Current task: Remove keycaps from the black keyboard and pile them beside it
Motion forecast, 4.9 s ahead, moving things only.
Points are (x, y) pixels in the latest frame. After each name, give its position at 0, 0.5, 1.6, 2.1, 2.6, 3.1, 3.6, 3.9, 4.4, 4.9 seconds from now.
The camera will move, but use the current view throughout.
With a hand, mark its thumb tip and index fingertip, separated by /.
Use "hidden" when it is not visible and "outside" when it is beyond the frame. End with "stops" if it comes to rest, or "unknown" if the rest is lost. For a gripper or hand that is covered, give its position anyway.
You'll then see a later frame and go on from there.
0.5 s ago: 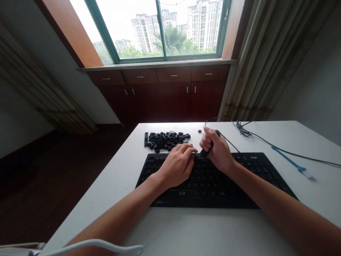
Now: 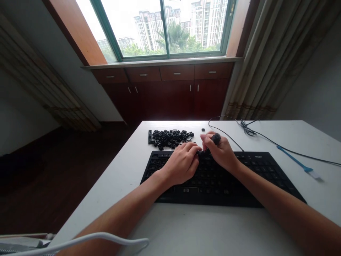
dark grey keycap puller: (212, 142) (214, 144) (221, 141) (222, 138) (222, 132) (226, 129) (214, 138) stops
left hand: (197, 156)/(203, 151) (198, 158)/(203, 154) (205, 166)/(200, 155) (187, 145)/(187, 143) (199, 144)/(202, 141) (212, 136)/(215, 136) (203, 133)/(211, 148) (204, 134)/(209, 150) (205, 136)/(217, 147) (197, 130)/(214, 141)
right hand: (201, 136)/(205, 150) (204, 137)/(205, 152) (216, 128)/(214, 144) (215, 127)/(213, 144) (218, 127)/(215, 130) (225, 122)/(221, 128) (211, 140)/(206, 142) (209, 145)/(205, 144) (207, 144)/(207, 146) (207, 143)/(203, 145)

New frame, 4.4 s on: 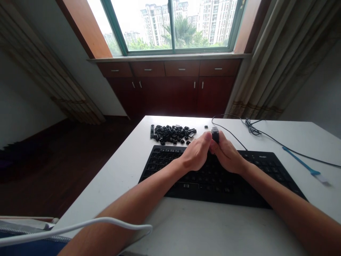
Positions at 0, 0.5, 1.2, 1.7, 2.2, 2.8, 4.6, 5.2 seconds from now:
dark grey keycap puller: (215, 137) (216, 134) (211, 138) (226, 132) (229, 132) (228, 132) (233, 131) (239, 128)
left hand: (209, 132)/(220, 145) (201, 126)/(218, 138) (205, 129)/(217, 144) (216, 137)/(221, 149) (220, 152)/(219, 150) (216, 146)/(215, 147) (217, 151)/(221, 146) (230, 157)/(230, 154)
right hand: (210, 140)/(211, 142) (210, 139)/(206, 141) (208, 144)/(208, 145) (221, 131)/(219, 135) (225, 126)/(224, 131) (222, 127)/(222, 131) (227, 129)/(227, 132) (237, 121)/(232, 124)

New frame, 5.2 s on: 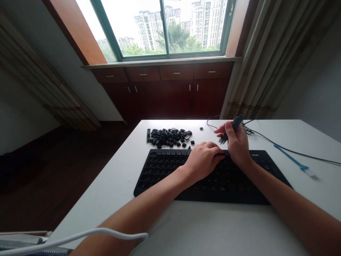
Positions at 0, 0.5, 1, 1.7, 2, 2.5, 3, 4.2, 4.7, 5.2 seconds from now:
dark grey keycap puller: (231, 129) (229, 130) (222, 135) (216, 137) (213, 138) (220, 124) (236, 115) (239, 116) (247, 120) (248, 121)
left hand: (225, 157)/(225, 155) (193, 141)/(190, 141) (212, 148)/(211, 141) (206, 138)/(206, 135) (202, 138)/(204, 134) (209, 145)/(217, 140) (213, 148)/(215, 144) unknown
right hand: (228, 122)/(225, 126) (227, 122)/(223, 124) (216, 130)/(214, 129) (210, 138)/(204, 131) (210, 140)/(207, 128) (215, 143)/(216, 117) (233, 120)/(240, 106) (237, 121)/(239, 122) (240, 124)/(243, 122) (244, 114)/(243, 126)

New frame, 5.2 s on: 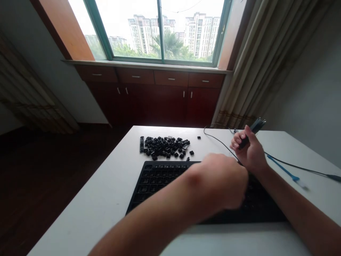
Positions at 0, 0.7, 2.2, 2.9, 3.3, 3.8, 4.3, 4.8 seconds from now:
dark grey keycap puller: (250, 134) (244, 141) (238, 145) (243, 144) (248, 142) (253, 140) (234, 140) (243, 136)
left hand: (234, 191)/(226, 183) (226, 171)/(224, 165) (229, 170)/(228, 169) (233, 172)/(229, 168) (234, 171)/(229, 166) (223, 159)/(221, 159) (202, 152)/(197, 151) (219, 156)/(222, 155)
right hand: (247, 126)/(245, 138) (234, 131)/(243, 149) (226, 142)/(235, 163) (231, 138)/(238, 159) (237, 134)/(245, 152) (243, 131)/(247, 149) (234, 137)/(233, 127) (242, 133)/(234, 134)

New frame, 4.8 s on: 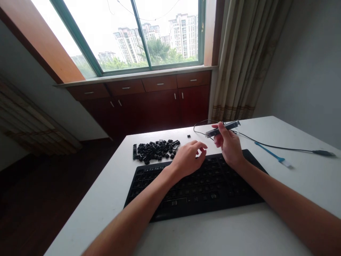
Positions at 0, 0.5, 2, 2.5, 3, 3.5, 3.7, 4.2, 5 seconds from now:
dark grey keycap puller: (222, 129) (221, 136) (223, 144) (240, 134) (235, 133) (221, 132) (222, 128) (211, 128) (194, 139)
black keycap: hidden hidden hidden (196, 155) (180, 150) (178, 155) (178, 157) hidden hidden
left hand: (205, 152)/(208, 150) (201, 155)/(209, 149) (225, 179)/(216, 154) (206, 157)/(205, 158) (188, 153)/(186, 153) (191, 147)/(189, 149) (190, 143)/(188, 145) (176, 158)/(179, 158) (180, 167)/(183, 164)
right hand: (220, 126)/(214, 128) (216, 133)/(214, 128) (216, 134)/(220, 145) (236, 121)/(240, 132) (229, 121)/(232, 129) (222, 123)/(215, 125) (218, 126)/(215, 121) (208, 140)/(211, 130) (179, 138)/(190, 148)

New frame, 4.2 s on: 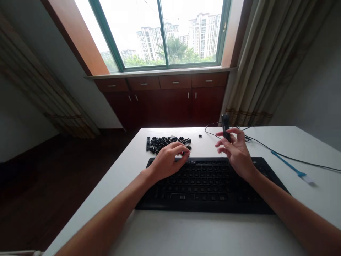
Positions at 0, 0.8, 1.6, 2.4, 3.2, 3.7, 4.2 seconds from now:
dark grey keycap puller: (226, 129) (208, 138) (208, 141) (208, 140) (205, 141) (202, 141) (209, 142)
left hand: (188, 154)/(191, 155) (190, 163)/(193, 160) (193, 164)/(196, 162) (191, 163)/(197, 161) (190, 161)/(195, 161) (190, 167)/(194, 150) (196, 169)/(200, 149)
right hand: (222, 140)/(226, 132) (193, 135)/(202, 146) (194, 139)/(203, 149) (194, 139)/(203, 150) (190, 143)/(199, 151) (189, 139)/(199, 152) (195, 139)/(204, 151)

